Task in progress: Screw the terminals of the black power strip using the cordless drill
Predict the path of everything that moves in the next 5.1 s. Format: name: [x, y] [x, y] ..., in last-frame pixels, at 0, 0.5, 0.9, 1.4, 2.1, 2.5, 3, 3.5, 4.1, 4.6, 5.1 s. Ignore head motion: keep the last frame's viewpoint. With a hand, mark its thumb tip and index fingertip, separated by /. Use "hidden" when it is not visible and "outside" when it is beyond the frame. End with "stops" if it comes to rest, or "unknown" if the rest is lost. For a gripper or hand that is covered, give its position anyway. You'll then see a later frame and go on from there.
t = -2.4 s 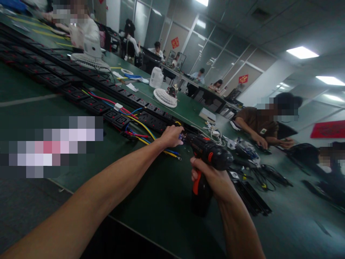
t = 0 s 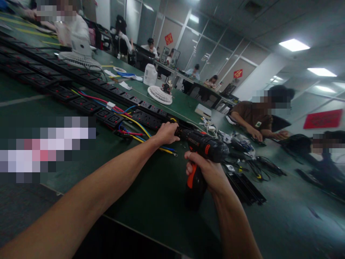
right hand: [185, 153]/[187, 158] [185, 153]/[186, 158] [186, 153]/[186, 157] [186, 152]/[182, 152] [184, 153]/[188, 160] stops

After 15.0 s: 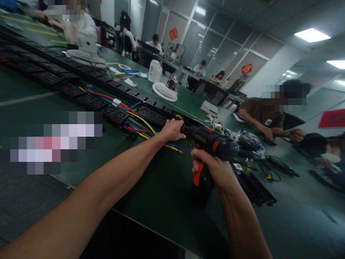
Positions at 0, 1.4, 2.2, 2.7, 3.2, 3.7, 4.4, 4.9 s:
black and orange cordless drill: [211, 147] [212, 148] [217, 149] [221, 150] [222, 152] [224, 152] [221, 152] [219, 151]
right hand: [191, 150]/[194, 153] [196, 153]/[192, 154] [202, 153]/[198, 154] [205, 156]/[200, 155] [204, 154]/[201, 156] [206, 154]/[202, 155] [205, 155]/[201, 155] [199, 152]/[198, 156]

